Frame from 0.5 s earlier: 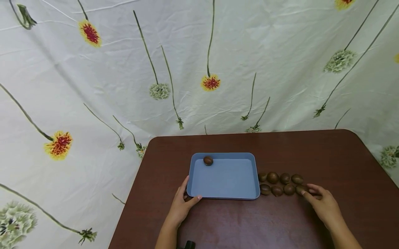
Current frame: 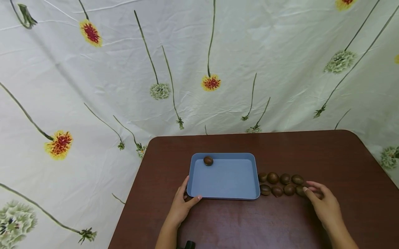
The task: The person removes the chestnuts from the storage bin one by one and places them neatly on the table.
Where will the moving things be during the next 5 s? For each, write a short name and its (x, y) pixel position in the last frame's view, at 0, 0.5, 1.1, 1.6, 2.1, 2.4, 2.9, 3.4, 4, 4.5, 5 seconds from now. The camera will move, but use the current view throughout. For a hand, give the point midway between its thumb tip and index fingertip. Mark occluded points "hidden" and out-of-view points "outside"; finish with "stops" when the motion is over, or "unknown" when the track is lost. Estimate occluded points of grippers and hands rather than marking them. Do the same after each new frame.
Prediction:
right hand: (297, 184) (285, 182) (268, 180) (253, 182) (238, 180) (231, 179) (220, 176) (211, 171) (205, 166) (202, 163) (200, 164)

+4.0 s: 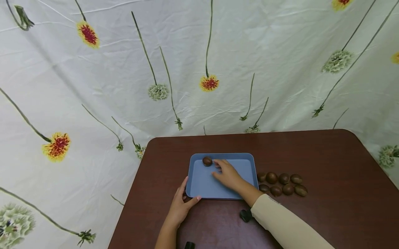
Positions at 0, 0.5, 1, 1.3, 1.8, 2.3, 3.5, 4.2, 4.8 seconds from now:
brown chestnut: (207, 161) (207, 161) (207, 163) (209, 167) (211, 167) (215, 166) (248, 177) (290, 186) (311, 187)
right hand: (204, 166) (201, 163) (199, 164) (199, 166) (200, 167) (203, 166) (237, 175) (279, 183) (301, 182)

